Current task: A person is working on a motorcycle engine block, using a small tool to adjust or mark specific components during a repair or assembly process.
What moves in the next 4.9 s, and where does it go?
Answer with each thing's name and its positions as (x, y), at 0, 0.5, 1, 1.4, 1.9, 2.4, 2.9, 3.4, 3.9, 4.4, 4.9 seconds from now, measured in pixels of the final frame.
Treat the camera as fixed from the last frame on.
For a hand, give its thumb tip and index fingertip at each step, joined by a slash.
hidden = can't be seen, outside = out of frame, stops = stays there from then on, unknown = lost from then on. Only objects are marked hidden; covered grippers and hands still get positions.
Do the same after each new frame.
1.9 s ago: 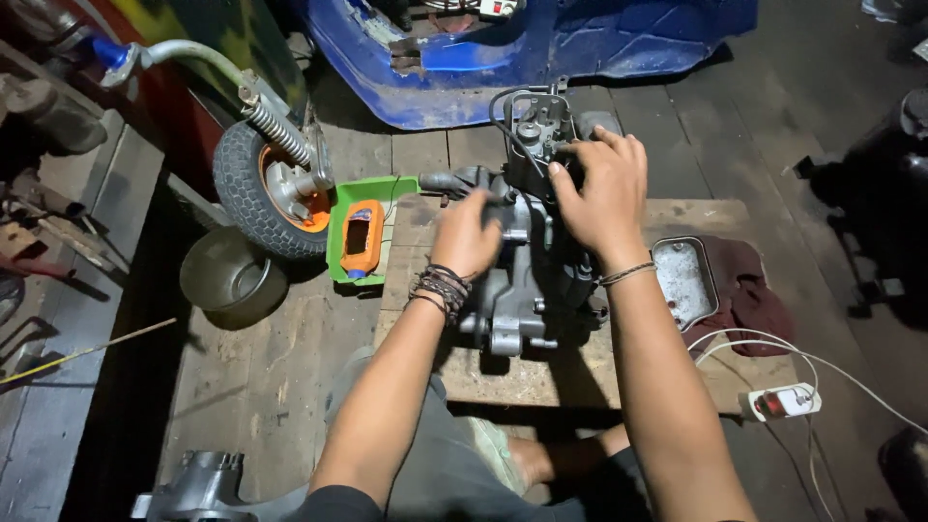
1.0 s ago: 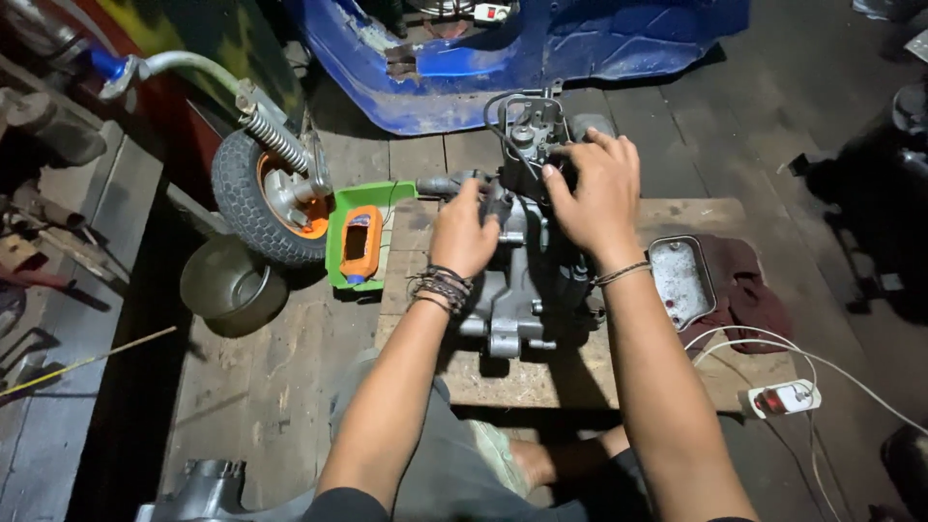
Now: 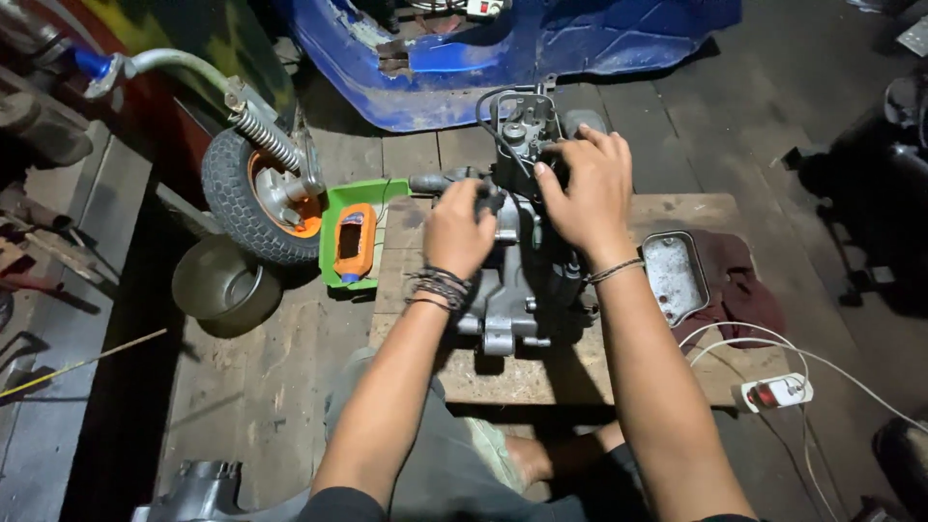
black cleaning brush: (489, 210) (492, 224) (483, 228) (518, 257) (524, 253) (518, 256) (536, 248) (503, 258) (509, 265) (509, 271) (510, 263)
left hand: (485, 214)/(485, 187) (491, 209)/(480, 187) (478, 215)/(472, 196) (498, 225)/(494, 207) (488, 231)/(481, 211) (482, 237)/(482, 212) stops
right hand: (537, 169)/(546, 154) (543, 164)/(547, 147) (467, 289)/(485, 239) (511, 293)/(527, 254) (512, 287)/(532, 248) (506, 287)/(523, 247) (523, 282)/(541, 253) (501, 299)/(509, 257) (510, 302)/(509, 264) (519, 302)/(515, 267) (514, 289)/(517, 257)

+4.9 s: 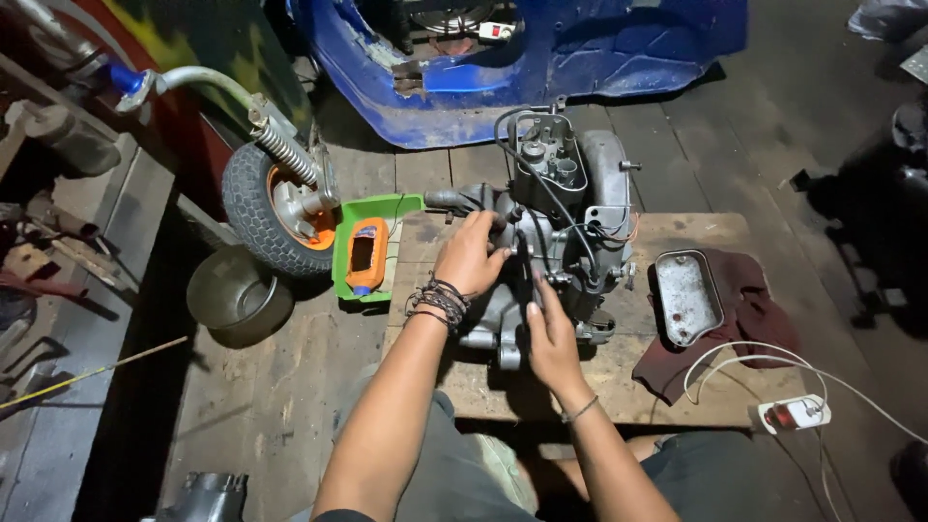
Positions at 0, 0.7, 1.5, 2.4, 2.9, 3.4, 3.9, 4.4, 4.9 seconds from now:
black cleaning brush: (528, 278) (536, 287) (533, 280) (530, 268) (535, 273) (537, 262) (540, 266) (536, 285) (522, 295)
right hand: (531, 303)/(534, 272) (534, 311)/(536, 273) (533, 310)/(538, 277) (528, 298)/(531, 258) (528, 304)/(537, 269) (528, 292)/(545, 257) (532, 299)/(551, 263) (533, 319)/(548, 287) (524, 332)/(532, 298)

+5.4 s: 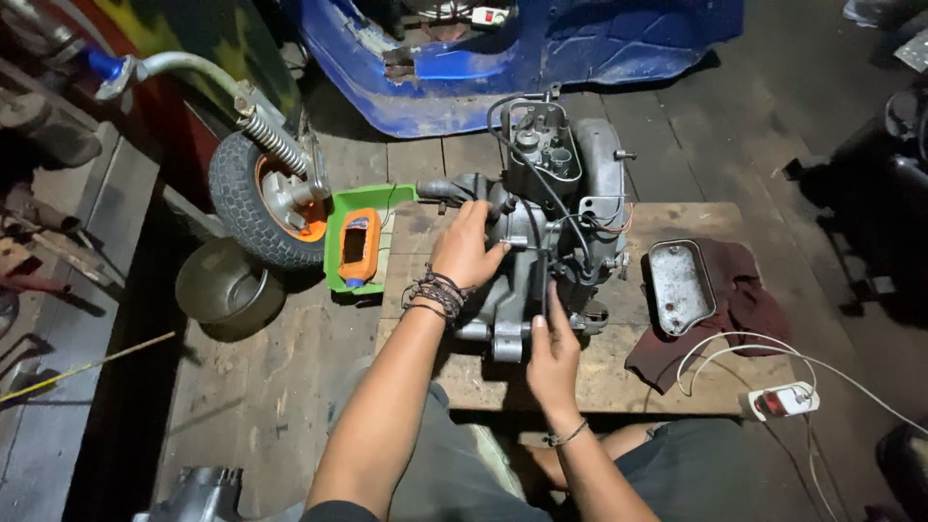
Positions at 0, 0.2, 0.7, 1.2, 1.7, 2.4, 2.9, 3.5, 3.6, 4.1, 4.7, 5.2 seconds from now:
black cleaning brush: (542, 284) (535, 282) (540, 293) (544, 299) (520, 292) (536, 278) (532, 274) (527, 266) (521, 265) (524, 261) (530, 254) (500, 242)
right hand: (540, 321)/(550, 285) (525, 320)/(532, 284) (546, 326)/(549, 303) (549, 327)/(547, 303) (529, 332)/(529, 293) (531, 318)/(534, 283) (526, 310)/(532, 274) (527, 297)/(536, 264) (522, 298)/(531, 263) (509, 303)/(513, 268) (527, 287)/(537, 254) (515, 278)/(530, 241)

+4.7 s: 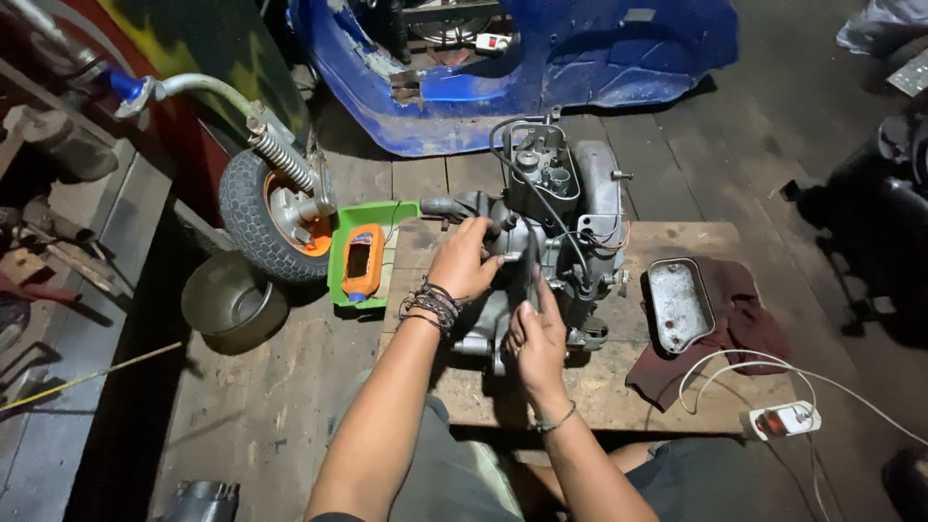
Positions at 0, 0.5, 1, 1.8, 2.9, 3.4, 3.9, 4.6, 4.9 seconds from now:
black cleaning brush: (531, 271) (501, 258) (503, 257) (527, 261) (518, 275) (531, 277) (524, 276) (538, 261) (506, 254)
left hand: (497, 261)/(494, 232) (492, 259)/(494, 231) (495, 262)/(497, 231) (498, 262)/(495, 231) (496, 260)/(496, 233) (499, 261)/(495, 232) (498, 263)/(494, 234) (471, 253)/(463, 232) (464, 261)/(459, 238)
right hand: (527, 304)/(537, 271) (515, 294)/(531, 258) (508, 294)/(519, 255) (520, 290)/(536, 252) (511, 305)/(526, 272) (525, 318)/(539, 285) (521, 306)/(533, 272) (525, 290)/(540, 259) (507, 284)/(515, 250)

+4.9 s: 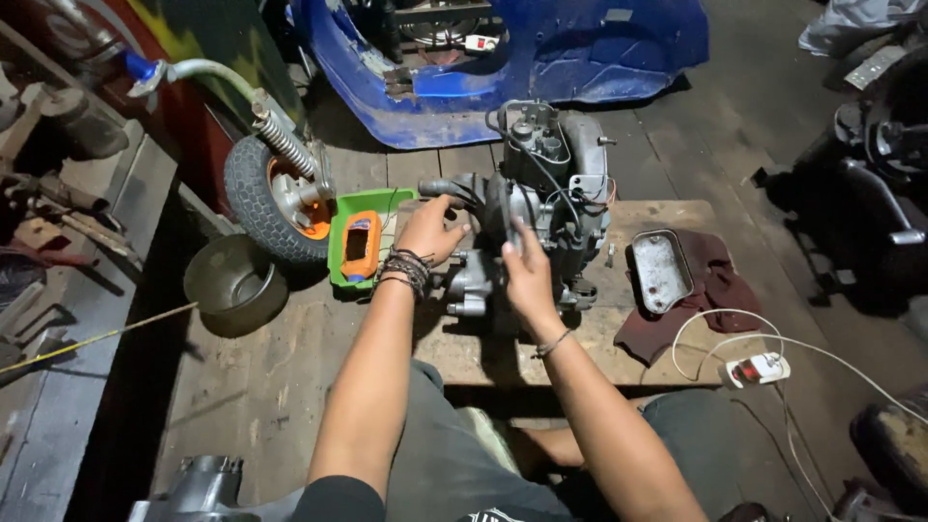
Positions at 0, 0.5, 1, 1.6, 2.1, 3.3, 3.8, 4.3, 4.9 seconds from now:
black cleaning brush: (503, 218) (515, 229) (487, 226) (629, 124) (607, 166) (614, 154) (604, 150) (644, 154) (603, 184)
left hand: (464, 227)/(459, 207) (466, 238)/(458, 219) (470, 243)/(462, 223) (490, 192)/(488, 181) (540, 196)/(536, 171) (547, 200)/(547, 173) stops
right hand: (504, 245)/(511, 214) (506, 251)/(520, 221) (488, 257)/(495, 227) (639, 157)/(638, 143) (614, 189)/(615, 179) (622, 176)/(618, 171) (617, 172)/(609, 169) (666, 172)/(668, 172) (623, 200)/(622, 187)

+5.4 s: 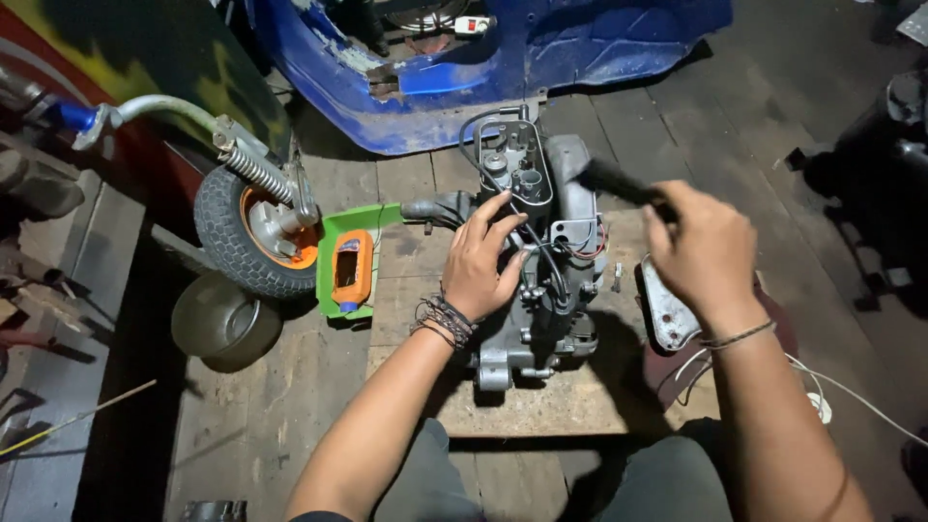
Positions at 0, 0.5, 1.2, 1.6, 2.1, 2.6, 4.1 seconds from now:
black cleaning brush: (626, 188) (628, 187) (624, 188) (633, 183) (592, 222) (619, 208) (720, 210)
right hand: (648, 215)/(648, 195) (647, 215)/(646, 194) (652, 216)/(650, 194) (657, 215)/(658, 191) (627, 236)/(625, 223) (647, 225)/(640, 208) (656, 201)/(665, 194)

